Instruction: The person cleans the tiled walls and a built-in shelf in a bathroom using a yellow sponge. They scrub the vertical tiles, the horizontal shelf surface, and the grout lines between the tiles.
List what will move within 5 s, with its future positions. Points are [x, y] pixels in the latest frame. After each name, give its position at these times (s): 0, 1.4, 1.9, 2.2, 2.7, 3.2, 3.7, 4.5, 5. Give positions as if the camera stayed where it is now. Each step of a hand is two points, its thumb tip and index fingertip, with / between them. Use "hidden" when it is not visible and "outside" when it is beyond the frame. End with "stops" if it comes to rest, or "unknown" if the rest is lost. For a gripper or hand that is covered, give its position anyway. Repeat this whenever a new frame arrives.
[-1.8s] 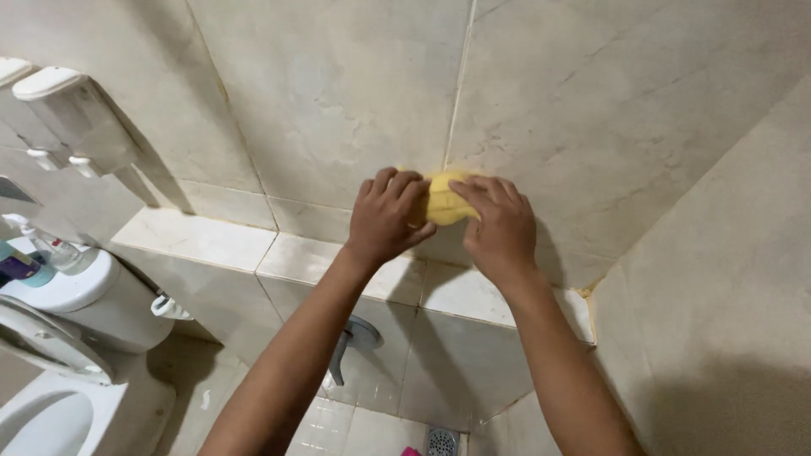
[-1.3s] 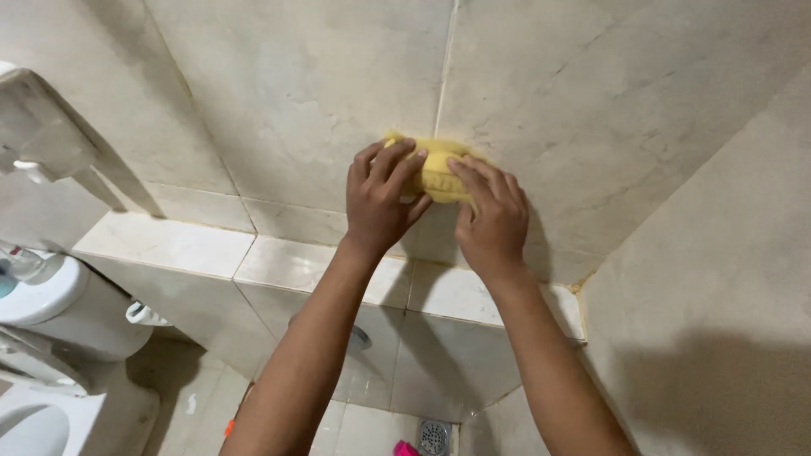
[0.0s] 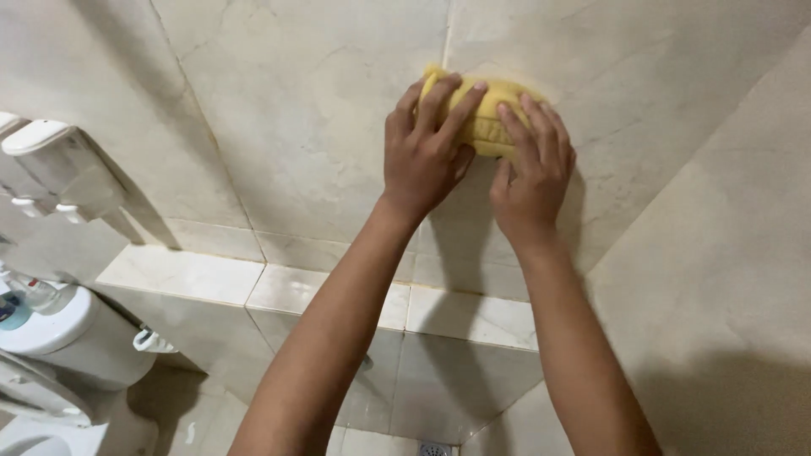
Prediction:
yellow sponge: [487, 115] [544, 134] [514, 176] [557, 140] [564, 167] [548, 208] [536, 231] [560, 193] [588, 206]
left hand: [461, 141]/[482, 86] [508, 157]/[533, 106] [490, 201]/[508, 155] [529, 163]/[550, 118] [542, 189]/[558, 141] [537, 231]/[542, 190] [522, 250]/[529, 215] [531, 217]/[553, 166] [573, 227]/[585, 179]
right hand: [510, 158]/[501, 108] [572, 162]/[569, 116] [518, 203]/[534, 158] [556, 173]/[580, 121] [559, 191]/[589, 145] [542, 232]/[569, 193] [532, 253]/[551, 216] [551, 221]/[575, 179] [577, 227]/[607, 189]

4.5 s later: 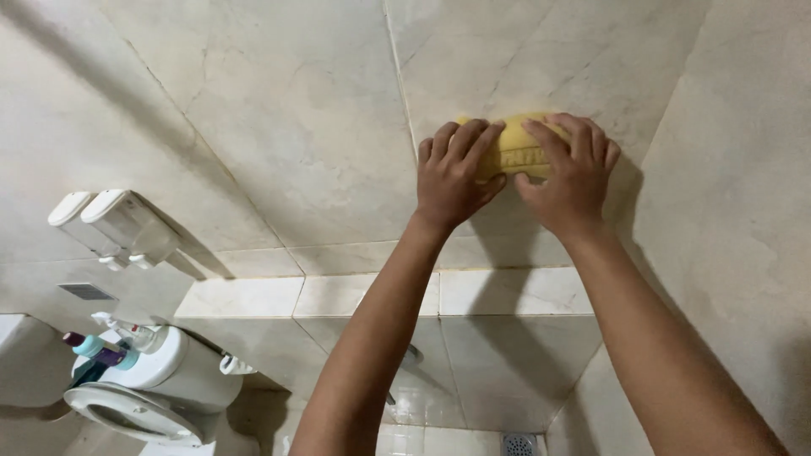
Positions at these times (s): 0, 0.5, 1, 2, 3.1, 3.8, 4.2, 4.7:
yellow sponge: [518, 146] [551, 148] [555, 174] [566, 211] [596, 224] [591, 232] [602, 232] [615, 231]
left hand: [502, 177]/[499, 124] [545, 172]/[536, 124] [551, 197]/[543, 159] [565, 230]/[549, 195] [577, 239]/[527, 199] [567, 228]/[528, 203] [564, 234]/[527, 215] [560, 232]/[530, 219]
right hand: [523, 174]/[527, 128] [551, 170]/[562, 126] [562, 195]/[560, 158] [573, 231]/[569, 191] [605, 234]/[591, 201] [573, 256]/[583, 218] [581, 258]/[592, 222] [593, 254]/[605, 220]

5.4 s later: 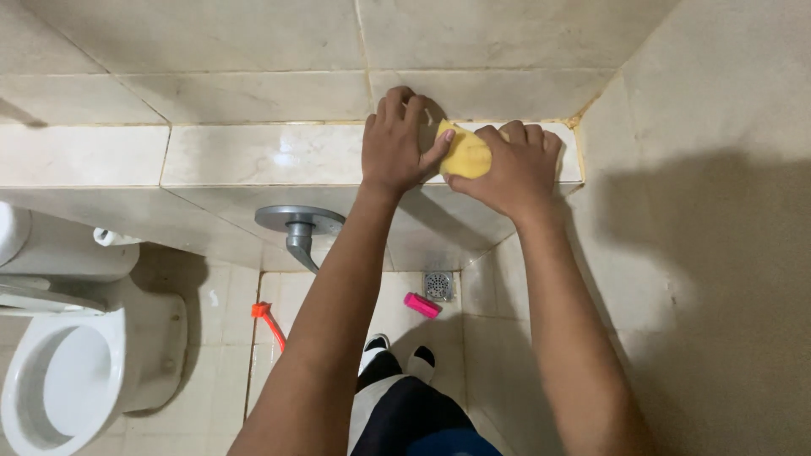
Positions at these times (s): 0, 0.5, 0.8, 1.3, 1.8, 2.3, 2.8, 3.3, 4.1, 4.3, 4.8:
yellow sponge: [489, 152] [484, 153] [488, 164] [486, 170] [484, 166] [477, 179] [469, 177] [469, 180] [465, 164] [456, 153] [446, 151]
left hand: [453, 133]/[425, 108] [457, 136]/[429, 111] [453, 139]/[427, 116] [419, 138]/[397, 122] [413, 147]/[390, 132] [420, 155]/[396, 138] [413, 151]/[388, 141] [418, 150]/[394, 143] [415, 136]/[394, 137] [415, 140]/[394, 139] [407, 141]/[386, 139]
right hand: [451, 185]/[481, 137] [441, 186]/[472, 137] [455, 194]/[475, 150] [450, 201]/[477, 154] [442, 198]/[470, 154] [441, 209]/[463, 165] [434, 211]/[456, 168] [434, 215]/[458, 171] [440, 195]/[437, 142] [439, 177]/[432, 133] [442, 163]/[421, 132]

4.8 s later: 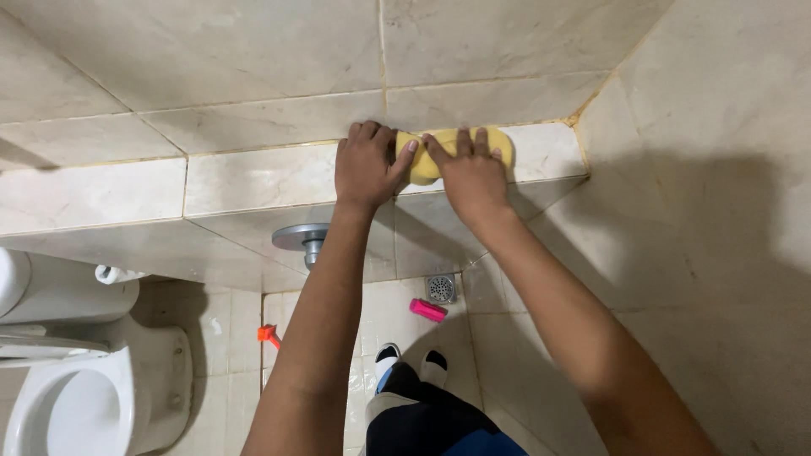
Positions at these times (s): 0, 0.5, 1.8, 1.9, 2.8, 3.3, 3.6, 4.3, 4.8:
yellow sponge: [452, 153] [448, 158] [416, 166] [418, 167] [413, 165] [471, 152] [387, 168] [403, 164] [390, 173]
left hand: [416, 145]/[393, 145] [414, 141]/[394, 139] [318, 162]/[296, 153] [321, 162]/[299, 157] [312, 160]/[292, 167] [308, 164]/[289, 172] [311, 163]/[291, 166] [303, 158]/[285, 167] [302, 157]/[283, 165]
right hand: [449, 165]/[427, 137] [442, 168]/[426, 144] [427, 187]/[390, 153] [430, 188]/[391, 151] [417, 189]/[384, 150] [468, 168]/[444, 137] [395, 187]/[359, 153] [419, 176]/[379, 151] [406, 190]/[368, 159]

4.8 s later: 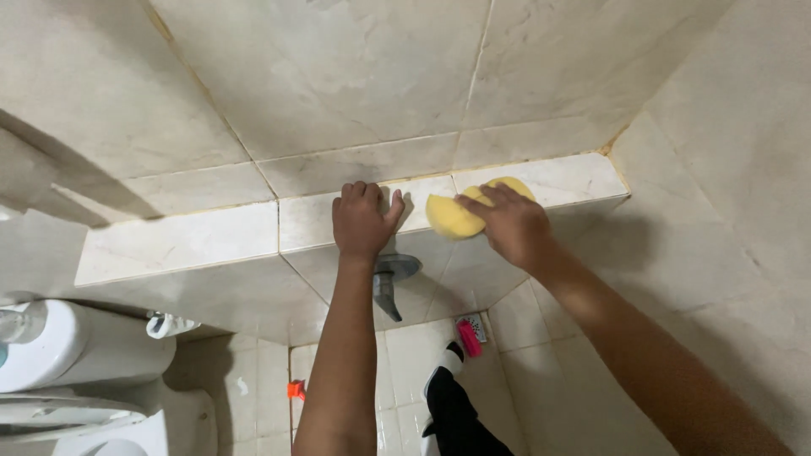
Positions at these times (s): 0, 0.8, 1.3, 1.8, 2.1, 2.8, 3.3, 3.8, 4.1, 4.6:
yellow sponge: [479, 208] [463, 198] [476, 198] [482, 189] [475, 207] [467, 200] [467, 206] [478, 202] [461, 196] [451, 201]
right hand: [492, 223]/[460, 195] [461, 217]/[439, 184] [480, 214]/[454, 186] [484, 201]/[460, 175] [476, 231]/[453, 194] [467, 223]/[444, 189] [475, 229]/[448, 197] [492, 221]/[466, 188] [460, 218]/[438, 185] [454, 227]/[434, 190]

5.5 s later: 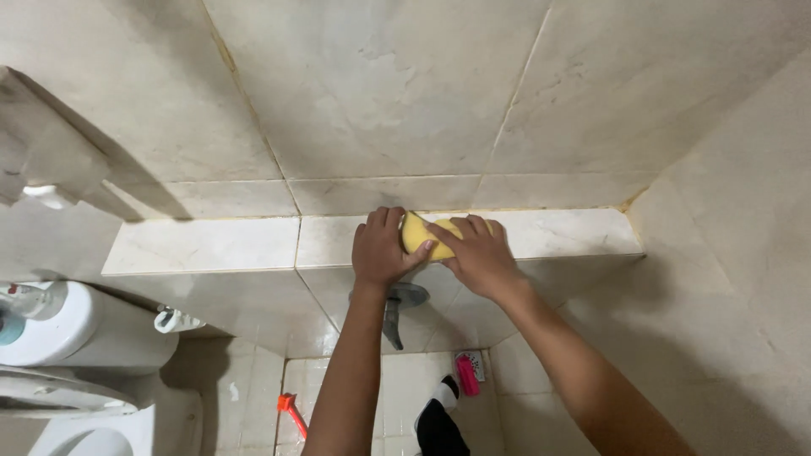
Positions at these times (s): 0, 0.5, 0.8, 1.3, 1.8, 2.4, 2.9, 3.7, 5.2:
yellow sponge: [445, 237] [477, 234] [484, 231] [443, 235] [449, 237] [459, 240] [457, 243] [457, 237] [397, 252]
left hand: [434, 243]/[403, 214] [440, 241]/[411, 206] [445, 250]/[415, 210] [443, 253]/[423, 211] [442, 258]/[426, 215] [448, 257]/[433, 216] [445, 261]/[431, 217] [445, 255]/[428, 209] [392, 274]/[370, 234]
right hand: [446, 263]/[430, 225] [477, 253]/[464, 220] [484, 256]/[470, 218] [449, 258]/[447, 215] [455, 260]/[454, 220] [455, 261]/[463, 225] [452, 262]/[463, 230] [453, 259]/[460, 225] [401, 275]/[404, 238]

